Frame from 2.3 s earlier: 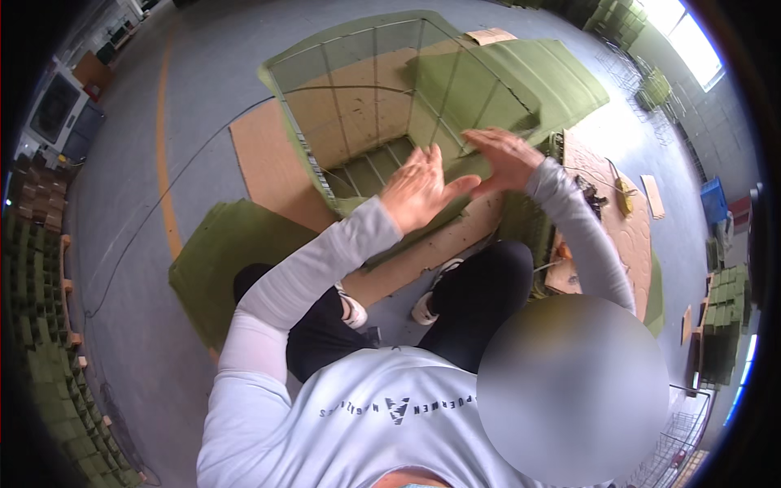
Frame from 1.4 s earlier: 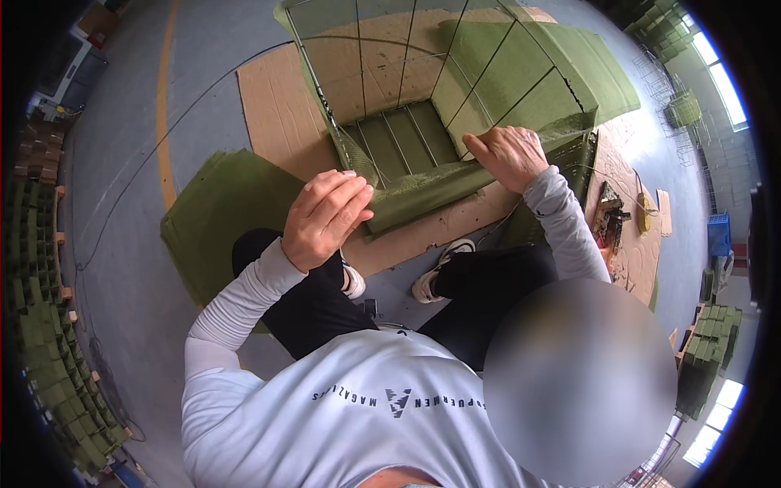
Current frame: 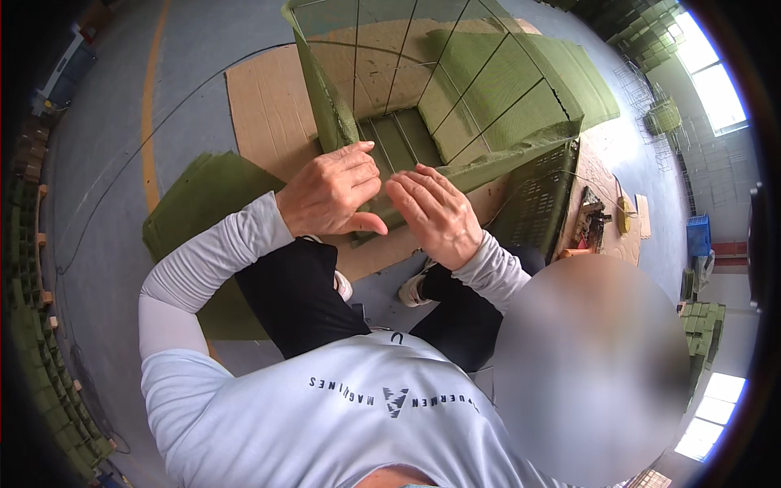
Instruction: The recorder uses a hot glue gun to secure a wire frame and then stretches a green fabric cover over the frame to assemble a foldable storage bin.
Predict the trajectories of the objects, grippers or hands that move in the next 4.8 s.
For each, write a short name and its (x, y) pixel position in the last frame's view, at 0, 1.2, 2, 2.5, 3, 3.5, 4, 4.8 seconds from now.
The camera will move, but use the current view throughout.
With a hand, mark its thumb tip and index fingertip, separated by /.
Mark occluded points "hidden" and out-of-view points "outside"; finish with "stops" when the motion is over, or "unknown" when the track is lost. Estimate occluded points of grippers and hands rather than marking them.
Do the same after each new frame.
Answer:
wire frame bin with green fabric cover: (417, 116) (412, 106) (409, 95) (422, 99) (421, 100) (427, 102) (424, 104) (417, 88)
left hand: (384, 241)/(371, 184) (387, 223)/(354, 169) (377, 180)/(366, 133) (352, 27)/(381, 83) (389, 145)/(335, 147) (348, 173)/(352, 146) (353, 175)/(355, 155) (355, 127)/(343, 124)
right hand: (401, 214)/(395, 186) (400, 204)/(405, 199) (363, 190)/(380, 178) (364, 187)/(380, 191) (357, 182)/(376, 198) (355, 184)/(374, 200) (358, 185)/(366, 182) (352, 157)/(368, 165)

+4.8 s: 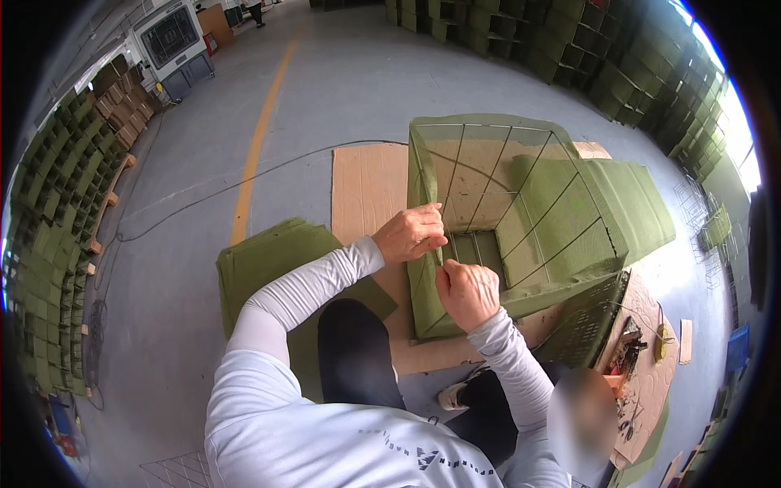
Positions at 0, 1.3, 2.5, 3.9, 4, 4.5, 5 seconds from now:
wire frame bin with green fabric cover: (500, 222) (506, 217) (509, 236) (486, 216) (478, 220) (478, 240) (486, 252)
left hand: (449, 245)/(439, 238) (449, 238)/(445, 238) (444, 255)/(436, 231) (486, 272)/(481, 263) (468, 273)/(457, 261) (469, 293)/(440, 280) (476, 349)/(483, 347)
right hand: (441, 267)/(451, 277) (472, 307)/(483, 301) (493, 275)/(502, 263) (595, 212)/(590, 208) (586, 211)/(581, 199) (563, 222)/(567, 230) (517, 356)/(515, 346)

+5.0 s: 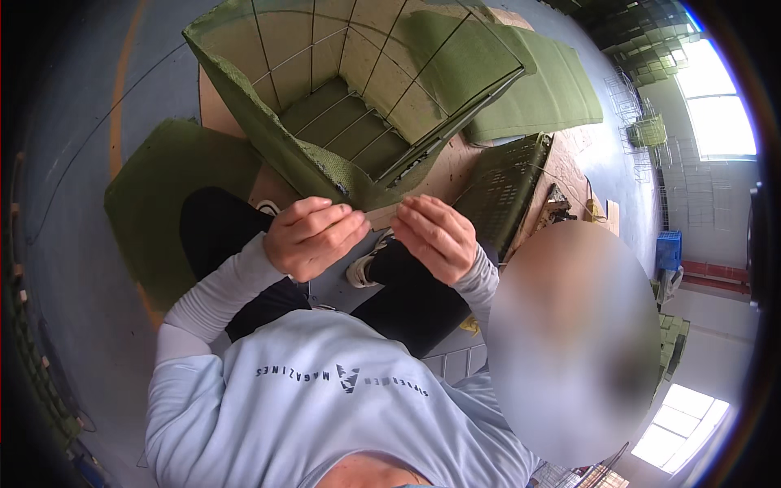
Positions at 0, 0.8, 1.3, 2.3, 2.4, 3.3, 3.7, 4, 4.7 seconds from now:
left hand: (353, 229)/(360, 226) (356, 223)/(366, 206) (360, 214)/(362, 203) (353, 193)/(353, 181) (332, 164)/(336, 146) (374, 202)/(384, 183) (365, 192)/(368, 178) (376, 176)/(375, 171) (368, 183)/(360, 183)
right hand: (412, 232)/(406, 220) (401, 211)/(390, 188) (390, 207)/(388, 198) (387, 215)/(383, 187) (388, 220)/(385, 187) (422, 179)/(416, 154) (392, 166)/(389, 156) (411, 147)/(401, 138) (429, 138)/(416, 122)

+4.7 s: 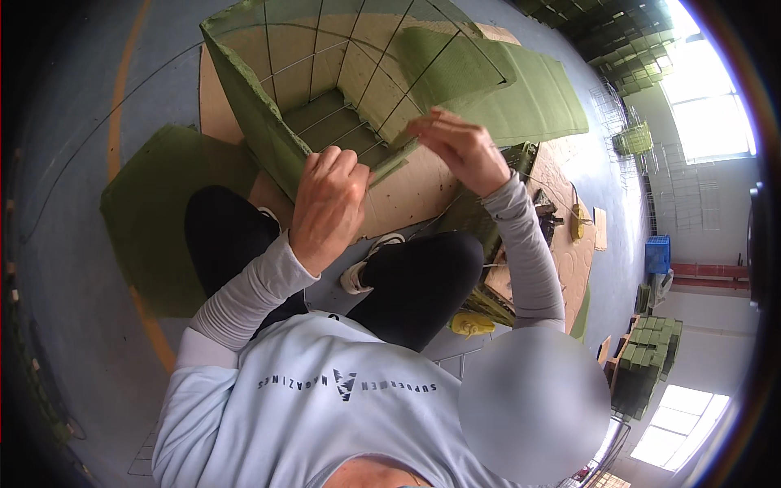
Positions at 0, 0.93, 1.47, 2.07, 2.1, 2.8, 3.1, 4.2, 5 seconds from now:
wire frame bin with green fabric cover: (344, 95) (342, 78) (339, 84) (349, 99) (350, 97) (344, 85) (335, 88) (343, 79) (341, 71)
left hand: (367, 180)/(361, 180) (333, 154)/(334, 142) (296, 133)/(297, 102) (321, 142)/(311, 147) (322, 143)/(313, 145) (355, 180)/(297, 166) (313, 106)/(294, 90) (327, 195)/(285, 162) (345, 195)/(318, 132)
right hand: (423, 139)/(411, 125) (351, 151)/(345, 134) (361, 130)/(354, 114) (322, 136)/(330, 131) (319, 135)/(331, 134) (333, 144)/(339, 145) (336, 87)/(338, 81) (328, 144)/(336, 146) (330, 141)/(344, 139)

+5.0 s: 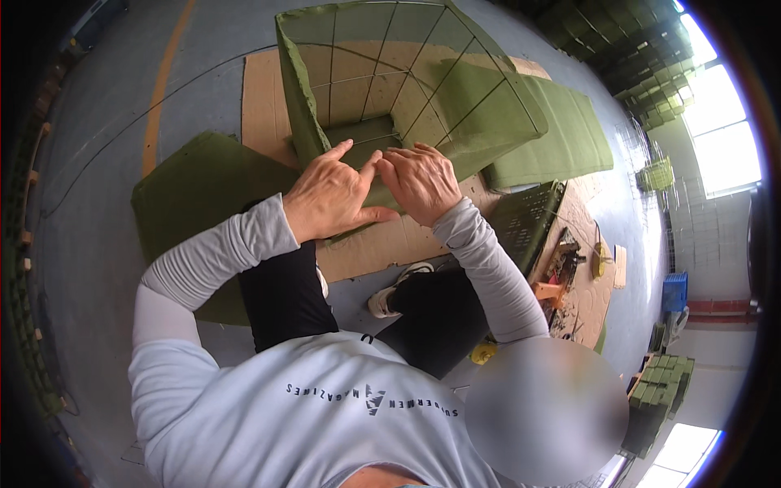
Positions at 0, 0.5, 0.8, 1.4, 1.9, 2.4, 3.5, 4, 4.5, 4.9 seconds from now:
wire frame bin with green fabric cover: (397, 105) (404, 106) (401, 112) (424, 130) (422, 144) (423, 136) (422, 131) (419, 125) (427, 125) (431, 128)
left hand: (395, 224)/(370, 160) (431, 167)/(387, 165) (450, 190)/(433, 160) (498, 217)/(491, 211) (433, 172)/(433, 166) (473, 115)/(459, 118) (404, 106)/(391, 105) (425, 119)/(376, 125) (427, 145)/(400, 140) (449, 149)/(382, 148)
right hand: (381, 171)/(393, 169) (402, 135)/(410, 129) (446, 114)/(447, 127) (513, 119)/(503, 118) (431, 174)/(455, 207) (445, 143)/(444, 153) (396, 137)/(415, 134) (407, 148)/(417, 155) (417, 148)/(421, 155) (417, 161)/(429, 176)

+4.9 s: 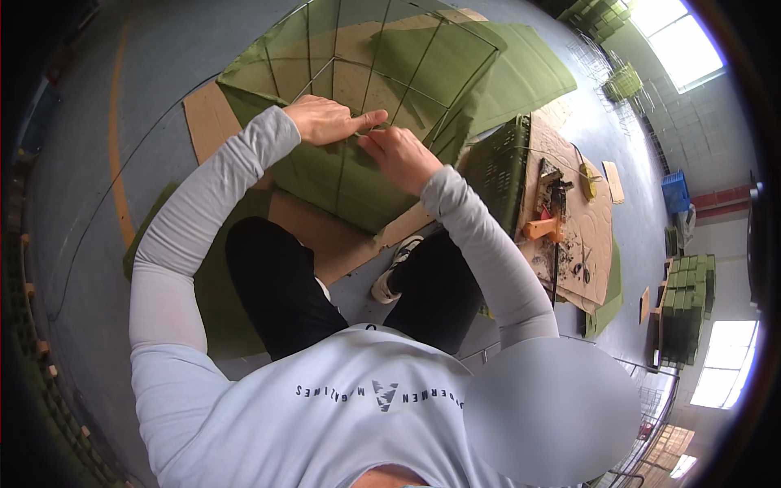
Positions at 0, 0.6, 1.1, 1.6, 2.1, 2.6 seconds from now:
left hand: (384, 120)/(322, 144) (390, 153)/(365, 140) (402, 101)/(387, 122) (414, 152)/(358, 153) (370, 133)/(360, 122) (395, 131)/(348, 148)
right hand: (357, 144)/(376, 154) (378, 168)/(391, 157) (366, 136)/(373, 132) (384, 163)/(415, 167) (452, 119)/(439, 120) (417, 147)/(426, 145)

